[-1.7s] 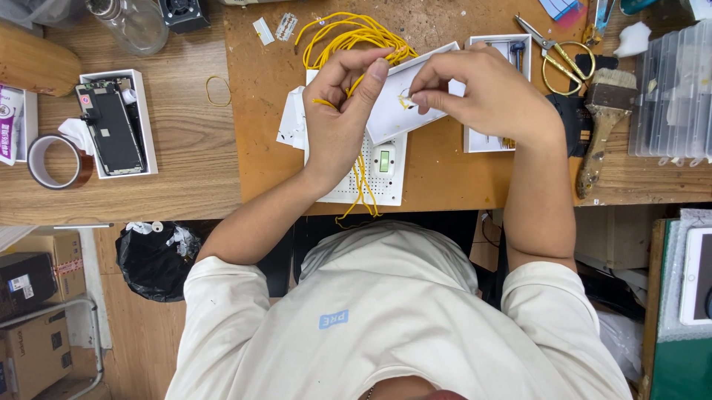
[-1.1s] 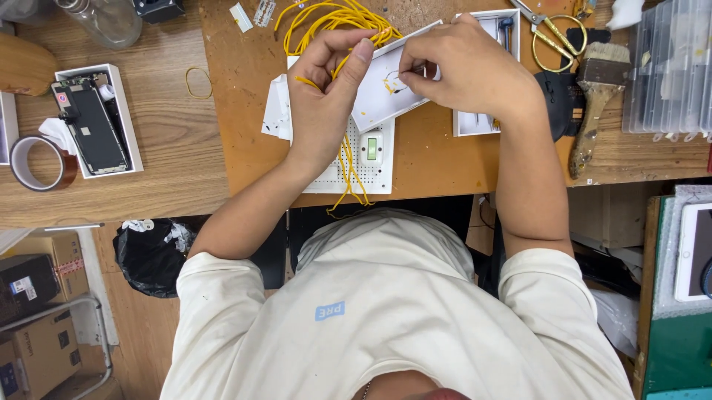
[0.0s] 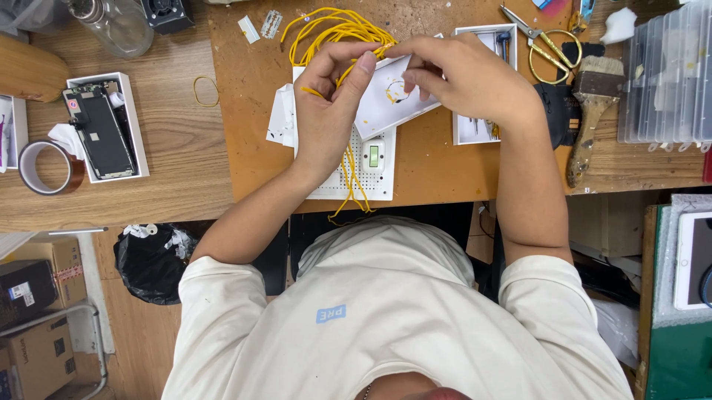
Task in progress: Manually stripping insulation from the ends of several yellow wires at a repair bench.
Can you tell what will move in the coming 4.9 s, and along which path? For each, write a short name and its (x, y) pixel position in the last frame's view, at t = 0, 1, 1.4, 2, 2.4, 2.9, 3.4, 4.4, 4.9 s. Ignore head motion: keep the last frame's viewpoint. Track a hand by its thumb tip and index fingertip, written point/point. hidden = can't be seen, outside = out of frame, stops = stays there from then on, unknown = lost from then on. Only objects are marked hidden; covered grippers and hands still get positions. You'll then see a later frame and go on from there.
left hand: (370, 59)/(377, 47) (373, 65)/(369, 62) (376, 66)/(372, 65) (379, 68)/(375, 71) (379, 68)/(377, 78) (379, 68)/(380, 82) (379, 67)/(380, 86) (382, 70)/(382, 86) (373, 62)/(380, 79)
right hand: (411, 75)/(389, 58) (388, 59)/(385, 52) (388, 61)/(388, 54) (390, 59)/(393, 56) (391, 61)/(395, 59) (392, 62)/(396, 59) (393, 61)/(394, 58) (397, 64)/(394, 61) (401, 57)/(389, 45)

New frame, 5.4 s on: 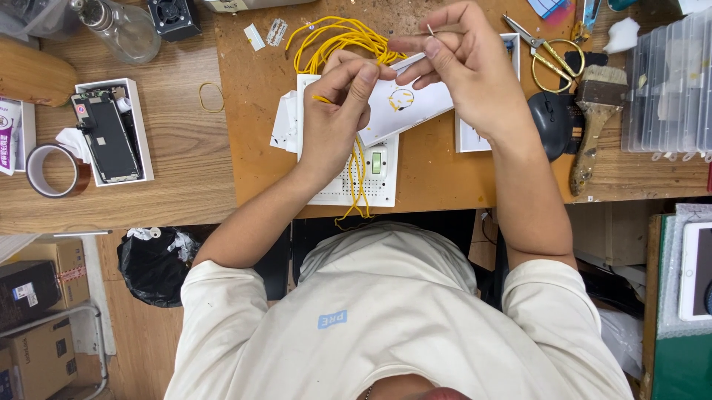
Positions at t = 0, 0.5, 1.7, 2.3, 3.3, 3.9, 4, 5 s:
small metal razor blade: (431, 30) (414, 59) (394, 82) (401, 80) (396, 83) (392, 82) (392, 82) (402, 75)
left hand: (371, 67)/(393, 74) (377, 64)/(381, 63) (374, 78)/(390, 73) (391, 90)/(393, 78) (387, 93)/(388, 85) (384, 91)/(384, 90) (384, 90)/(382, 89) (381, 80)/(393, 65)
right hand: (426, 38)/(426, 31) (412, 68)/(411, 53) (390, 84)/(399, 82) (397, 85)/(408, 86) (396, 86)/(405, 90) (392, 83)/(404, 88) (392, 83)/(404, 86) (402, 79)/(412, 78)

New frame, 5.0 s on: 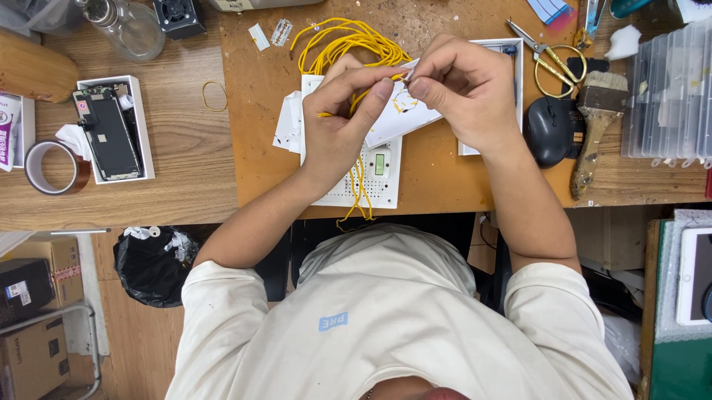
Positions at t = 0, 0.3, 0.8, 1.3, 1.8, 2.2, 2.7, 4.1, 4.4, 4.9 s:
small metal razor blade: (407, 79) (405, 85) (405, 90) (399, 89) (400, 86) (403, 85) (404, 84) (406, 40) hidden hidden
left hand: (387, 83)/(400, 68) (391, 90)/(401, 76) (397, 99)/(400, 84) (392, 97)/(395, 81) (392, 93)/(396, 81) (391, 95)/(398, 81) (390, 93)/(396, 76) (391, 69)/(391, 77) (385, 59)/(393, 60) (373, 71)/(391, 87)
right hand: (407, 82)/(417, 82) (406, 89)/(415, 88) (406, 93)/(416, 95) (402, 91)/(408, 91) (399, 85)/(409, 85) (407, 86)/(414, 87) (405, 87)/(412, 87) (406, 56)/(410, 56) (407, 50)/(407, 48) (396, 64)/(393, 60)

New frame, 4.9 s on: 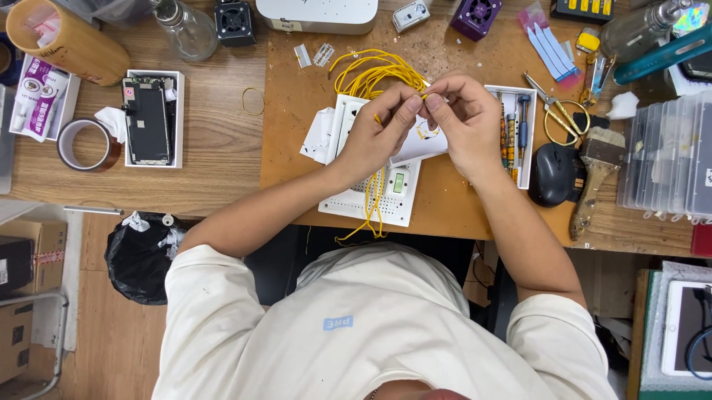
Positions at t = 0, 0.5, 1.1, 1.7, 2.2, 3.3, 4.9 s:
bunch of loose yellow wires: (387, 124) (386, 125) (395, 134) (394, 130) (390, 132) (377, 138) (382, 141)
small metal razor blade: hidden hidden hidden (449, 102) (451, 105) hidden (480, 59)
left hand: (413, 96)/(426, 112) (417, 101)/(424, 117) (427, 117)/(429, 129) (425, 111)/(426, 125) (420, 112)/(425, 118) (406, 90)/(411, 107) (405, 89)/(410, 109)
right hand: (431, 93)/(428, 90) (429, 96)/(430, 95) (435, 112)/(436, 109) (434, 104)/(435, 104) (434, 103)/(437, 102) (449, 119)/(449, 118) unknown

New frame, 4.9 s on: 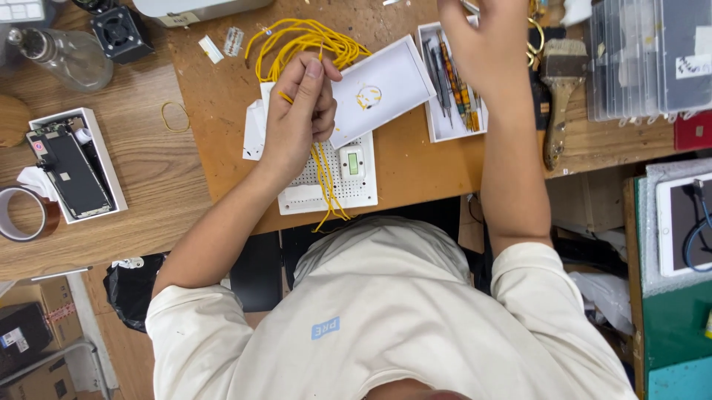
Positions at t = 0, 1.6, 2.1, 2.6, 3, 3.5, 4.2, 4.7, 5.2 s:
bunch of loose yellow wires: (311, 128) (316, 201) (350, 203) (363, 292) (271, 324) outside (278, 328) (379, 258) (473, 251)

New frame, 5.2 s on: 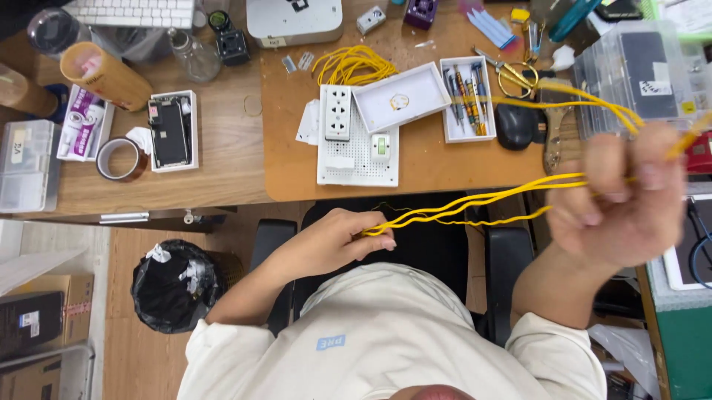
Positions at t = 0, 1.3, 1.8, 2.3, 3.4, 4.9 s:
bunch of loose yellow wires: (473, 201) (371, 89) (536, 119) (389, 46) (376, 50) (370, 44)
left hand: (391, 240)/(386, 245) (213, 115)/(226, 126) (236, 51)/(238, 67) (267, 69)/(262, 79) (280, 115)/(267, 102) (369, 53)/(369, 49)

